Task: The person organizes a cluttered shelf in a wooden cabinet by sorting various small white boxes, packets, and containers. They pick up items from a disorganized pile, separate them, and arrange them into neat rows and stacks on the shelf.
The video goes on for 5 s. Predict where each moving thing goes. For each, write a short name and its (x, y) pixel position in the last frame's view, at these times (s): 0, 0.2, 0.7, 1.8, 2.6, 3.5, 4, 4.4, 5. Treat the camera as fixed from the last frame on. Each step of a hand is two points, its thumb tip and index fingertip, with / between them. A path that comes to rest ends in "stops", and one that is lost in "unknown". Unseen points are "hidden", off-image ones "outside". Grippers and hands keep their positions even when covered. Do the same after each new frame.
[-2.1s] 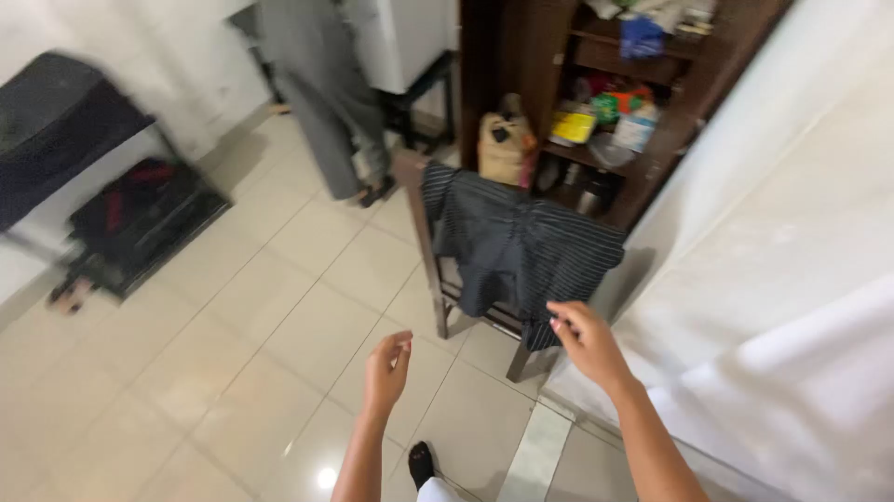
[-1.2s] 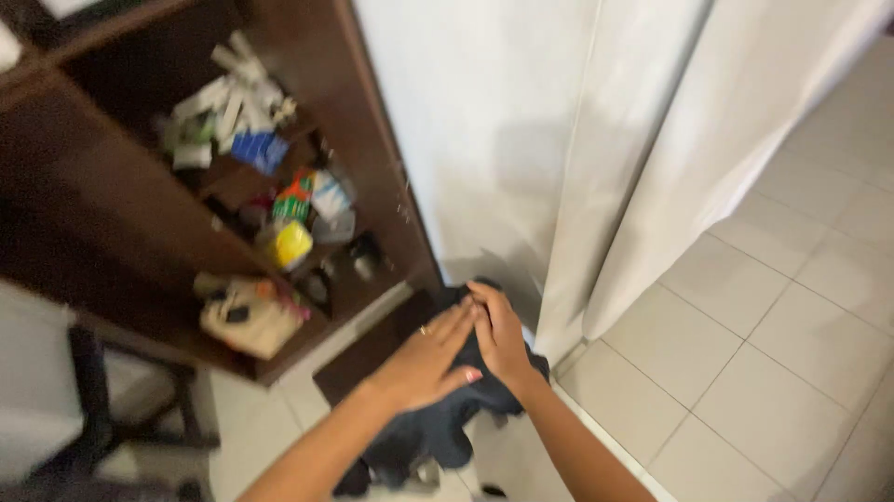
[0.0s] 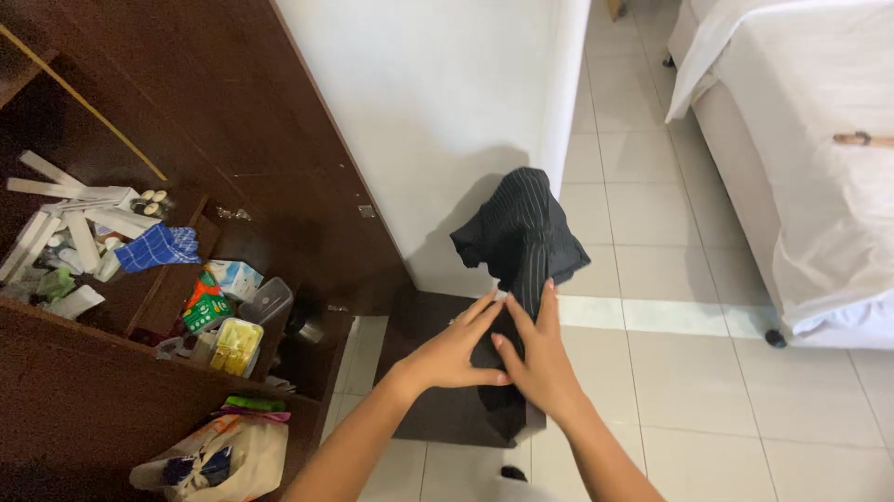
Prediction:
long white box: (82, 241) (82, 241) (82, 241) (82, 241) hidden hidden hidden hidden (68, 204)
left hand: (508, 384)/(500, 303) (462, 337)/(461, 306) (315, 270)/(311, 247) (156, 213)/(150, 197) (142, 247)/(123, 243) (126, 283)/(117, 282) (106, 298)/(91, 296) (105, 238)/(86, 234) (126, 251)/(131, 253)
right hand: (496, 339)/(507, 294) (486, 358)/(495, 317) (471, 315)/(487, 275) (182, 217)/(167, 203) (144, 191)/(133, 183) (212, 205)/(201, 198) (223, 204)/(212, 196) (115, 229)/(106, 221) (115, 239)/(92, 226)

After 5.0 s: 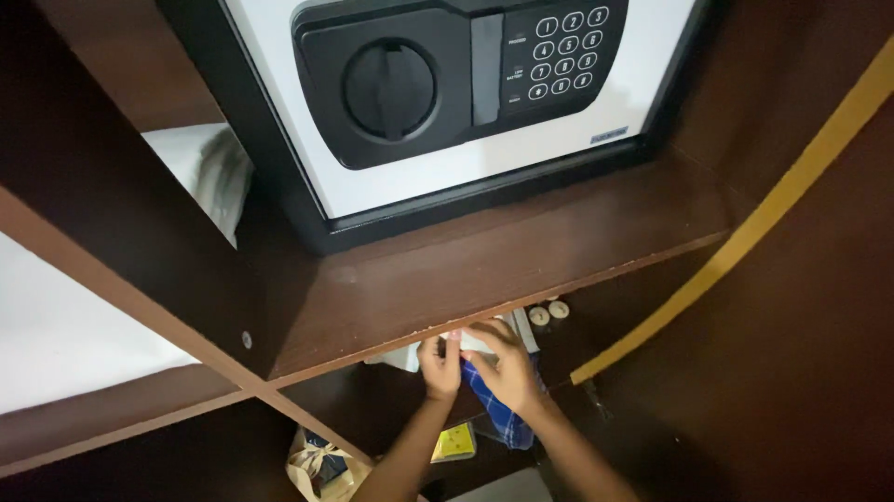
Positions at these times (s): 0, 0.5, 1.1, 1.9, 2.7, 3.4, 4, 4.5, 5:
blue checked cloth: (503, 413) (503, 413) (503, 413) (487, 398) (513, 426) outside outside (498, 498) (490, 446)
long white box: (471, 342) (461, 345) (465, 348) (454, 350) (457, 420) outside outside outside (476, 467)
left hand: (456, 333)/(457, 335) (442, 322)/(451, 324) (446, 325)/(451, 335) (430, 332)/(435, 318) (457, 406)/(470, 400) (475, 480)/(496, 485) outside (463, 493)/(468, 498) (481, 462)/(479, 462)
right hand: (463, 355)/(462, 332) (518, 293)/(533, 274) (513, 295)/(524, 287) (508, 386)/(516, 364) (541, 392)/(538, 390) outside outside (528, 470)/(505, 479) (506, 448)/(495, 448)

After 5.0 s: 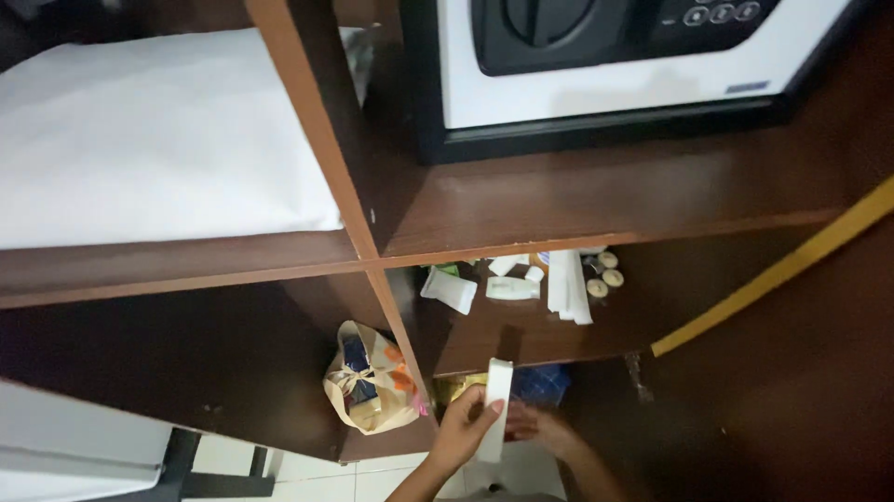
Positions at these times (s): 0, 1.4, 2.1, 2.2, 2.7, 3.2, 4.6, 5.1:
long white box: (494, 410) (429, 334) (429, 327) (429, 324) (462, 306) (462, 297) (470, 273) (447, 286)
left hand: (498, 408)/(497, 409) (447, 346)/(442, 343) (445, 343)/(440, 336) (445, 342)/(441, 336) (462, 345)/(457, 324) (472, 351)/(457, 309) (459, 359)/(459, 334) (465, 372)/(451, 341)
right hand: (520, 408)/(509, 406) (463, 298)/(460, 269) (436, 296)/(424, 263) (458, 298)/(460, 284) (462, 329)/(459, 324) (460, 322)/(456, 309) (479, 307)/(482, 278) (471, 306)/(469, 298)

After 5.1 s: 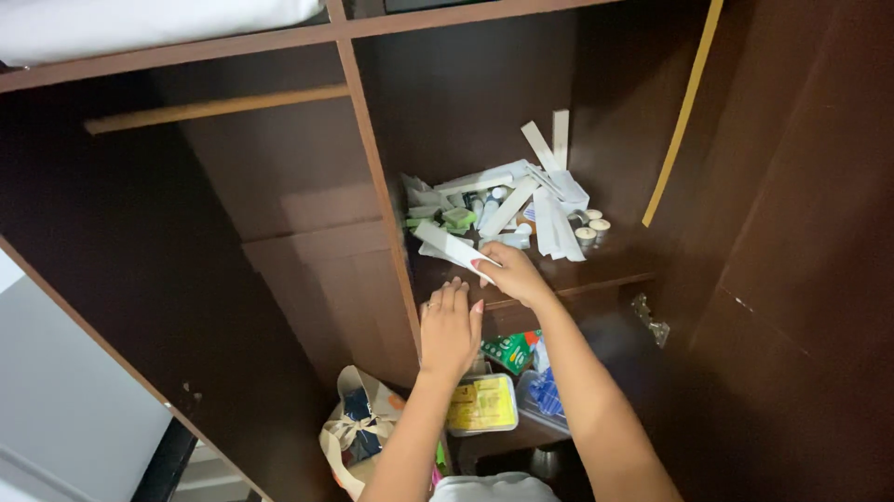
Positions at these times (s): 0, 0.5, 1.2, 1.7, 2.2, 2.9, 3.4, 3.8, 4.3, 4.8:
long white box: (457, 251) (460, 274) (429, 279) (430, 316) (430, 318) (429, 296) (430, 263) (430, 267) (418, 254) (418, 254)
left hand: (480, 303)/(466, 286) (472, 303)/(449, 291) (431, 296)/(427, 288) (443, 323)/(445, 315) (441, 329)/(443, 319) (435, 322)/(423, 304) (434, 292)/(427, 268) (438, 297)/(428, 277) (459, 287)/(435, 255) (482, 284)/(445, 273)
right hand: (478, 264)/(476, 261) (485, 274)/(486, 283) (484, 293)/(476, 300) (422, 280)/(414, 258) (417, 252)/(410, 235) (432, 235)/(427, 221) (426, 235)/(419, 226) (425, 232)/(421, 222) (425, 224)/(425, 222) (429, 223)/(422, 222)

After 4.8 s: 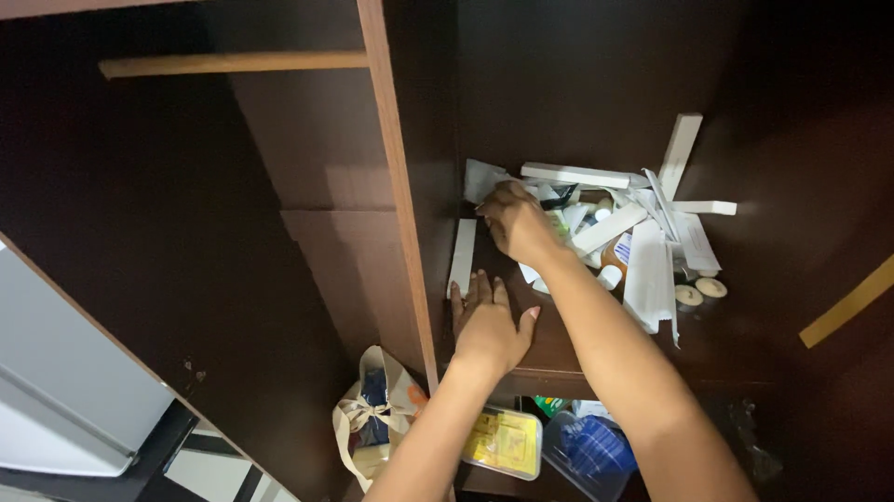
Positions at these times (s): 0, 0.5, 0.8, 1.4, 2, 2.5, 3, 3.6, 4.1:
square white sachet: (485, 180) (485, 180) (485, 180) (485, 180) (485, 180) (501, 191) (509, 191) (513, 148) (524, 152)
left hand: (536, 310)/(495, 283) (550, 317)/(531, 300) (547, 325)/(536, 311) (541, 321)/(527, 309) (544, 324)/(528, 310) (540, 320)/(523, 306) (540, 320)/(525, 305) (540, 317)/(523, 302) (547, 322)/(532, 308)
right hand: (490, 220)/(482, 217) (540, 201)/(534, 201) (586, 190)/(568, 170) (612, 200)/(606, 168) (493, 198)/(495, 178) (527, 194)/(514, 176) (532, 191)/(528, 188) (539, 148)/(544, 153) (540, 159)/(538, 157)

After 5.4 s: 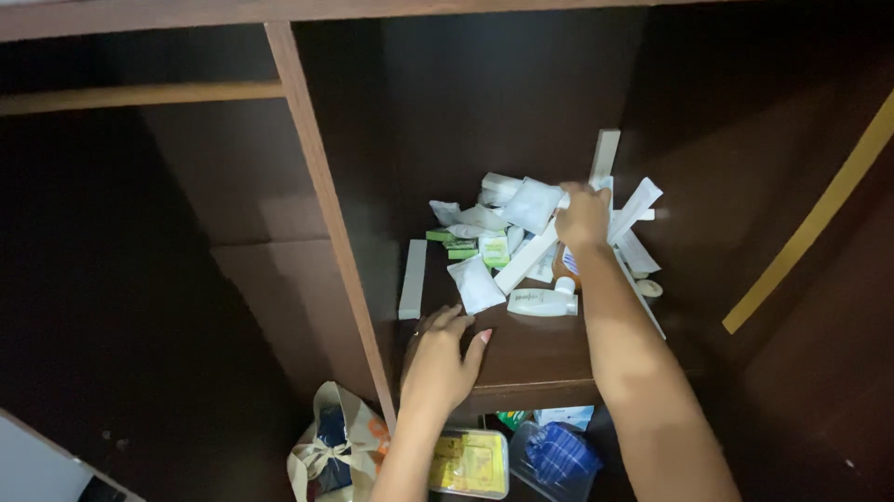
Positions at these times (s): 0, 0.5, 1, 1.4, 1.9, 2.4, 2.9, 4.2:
long white box: (538, 194) (517, 136) (427, 213) (404, 251) (392, 265) (389, 267) (390, 278) (390, 281)
left hand: (484, 334)/(469, 324) (481, 335)/(466, 321) (479, 335)/(467, 318) (467, 323)/(461, 318) (456, 323)/(450, 348) (461, 327)/(451, 346) stops
right hand: (565, 212)/(563, 187) (555, 151)/(554, 156) (463, 202)/(457, 198) (417, 258)/(429, 250) (415, 276)/(417, 258) (411, 282)/(418, 268) (410, 272)/(422, 246) (419, 303)/(418, 274)

